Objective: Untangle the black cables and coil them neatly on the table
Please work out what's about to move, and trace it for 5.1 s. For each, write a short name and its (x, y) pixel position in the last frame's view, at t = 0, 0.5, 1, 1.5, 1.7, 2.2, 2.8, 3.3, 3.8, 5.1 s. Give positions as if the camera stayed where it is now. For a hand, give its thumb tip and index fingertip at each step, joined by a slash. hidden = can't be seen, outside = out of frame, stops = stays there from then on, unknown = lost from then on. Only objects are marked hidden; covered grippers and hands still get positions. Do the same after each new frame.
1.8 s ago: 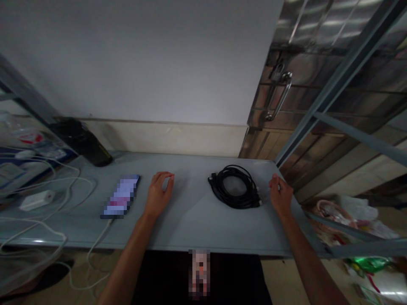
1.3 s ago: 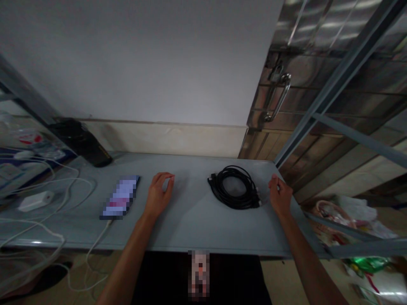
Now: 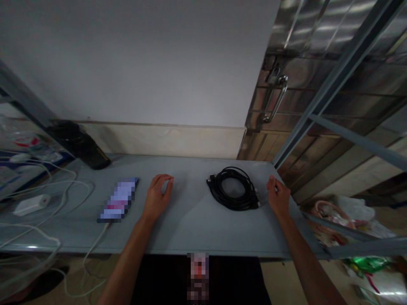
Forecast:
black cable: (233, 188) (233, 188) (233, 188) (233, 188) (233, 188) (233, 188) (242, 184) (247, 185) (276, 160) (204, 217)
left hand: (173, 181)/(174, 179) (172, 181)/(174, 180) (173, 181)/(174, 180) (173, 181)/(174, 179) (173, 181)/(173, 180) (172, 181)/(174, 180) (173, 183)/(177, 182) (174, 183)/(177, 183) (174, 183)/(177, 182) (134, 254)/(150, 247)
right hand: (271, 177)/(268, 190) (271, 178)/(268, 190) (269, 178)/(268, 190) (269, 178)/(267, 191) (269, 178)/(267, 190) (247, 189)/(250, 189) (228, 201)/(237, 194) (244, 194)/(245, 196) (294, 150)/(283, 161) (284, 225)/(270, 226)

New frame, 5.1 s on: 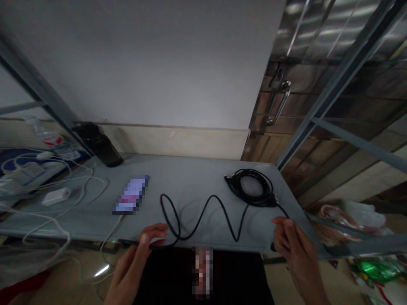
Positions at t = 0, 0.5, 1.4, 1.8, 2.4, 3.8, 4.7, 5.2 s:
black cable: (210, 212) (227, 231) (202, 227) (176, 217) (199, 201) (203, 197) (200, 195) (192, 191)
left hand: (149, 240)/(161, 236) (115, 235)/(136, 233) (158, 237)/(175, 225) (171, 222)/(183, 216) (188, 201)/(191, 210) (197, 215)/(200, 213) (200, 212)/(194, 208) (195, 207)/(188, 204)
right hand: (286, 220)/(272, 222) (366, 247)/(354, 255) (232, 225)/(218, 227) (171, 237)/(170, 218) (200, 225)/(198, 219) (215, 214)/(211, 204) (243, 202)/(245, 193) (253, 190)/(252, 193)

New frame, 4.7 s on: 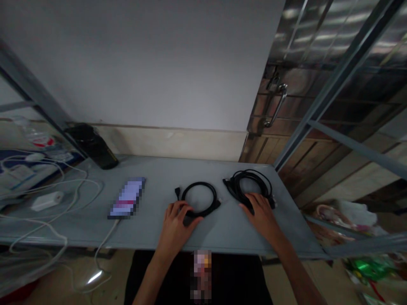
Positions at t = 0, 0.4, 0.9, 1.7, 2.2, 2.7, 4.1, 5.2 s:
black cable: (198, 198) (191, 194) (189, 194) (190, 190) stops
black cable: (252, 186) (258, 184) (285, 166) (204, 226) (214, 222) (228, 226) (207, 222) (195, 189)
left hand: (198, 216)/(192, 211) (193, 210)/(186, 207) (192, 211)/(188, 208) (206, 253)/(211, 239) (135, 231)/(143, 233) (111, 228)/(116, 231) (188, 201)/(198, 206) (198, 204)/(200, 196)
right hand: (242, 204)/(243, 195) (251, 192)/(250, 194) (301, 161)/(295, 169) (218, 242)/(209, 239) (306, 226)/(292, 223) (370, 250)/(353, 252) (182, 272)/(189, 234) (201, 205)/(200, 198)

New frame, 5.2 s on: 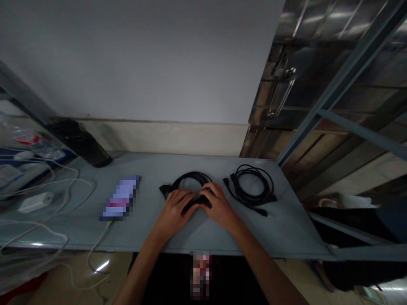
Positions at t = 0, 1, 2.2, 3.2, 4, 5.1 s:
black cable: (192, 188) (185, 183) stops
black cable: hidden (258, 183) (304, 183) hidden (274, 168) (281, 163)
black cable: hidden hidden (256, 188) hidden (246, 208) (255, 208)
left hand: (195, 204)/(197, 195) (192, 201)/(192, 193) (184, 197)/(185, 192) (184, 197)/(185, 193) (185, 199)/(186, 194) (234, 202)/(227, 174)
right hand: (199, 204)/(198, 197) (239, 201)/(242, 192) (308, 190)/(293, 191) unknown

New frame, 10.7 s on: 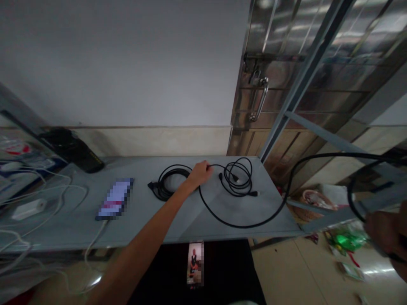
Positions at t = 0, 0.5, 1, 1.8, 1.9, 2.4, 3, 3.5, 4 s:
black cable: (286, 193) (282, 179) (248, 204) (179, 215) (183, 200) (217, 196) (183, 197) (193, 197) (182, 200)
left hand: (211, 169)/(212, 170) (210, 142)/(211, 143) (198, 155)/(202, 150) (158, 163)/(148, 162) (148, 171)/(147, 170) (135, 206)/(149, 197) (156, 231)/(159, 215) (183, 231)/(193, 228) (161, 213)/(170, 212)

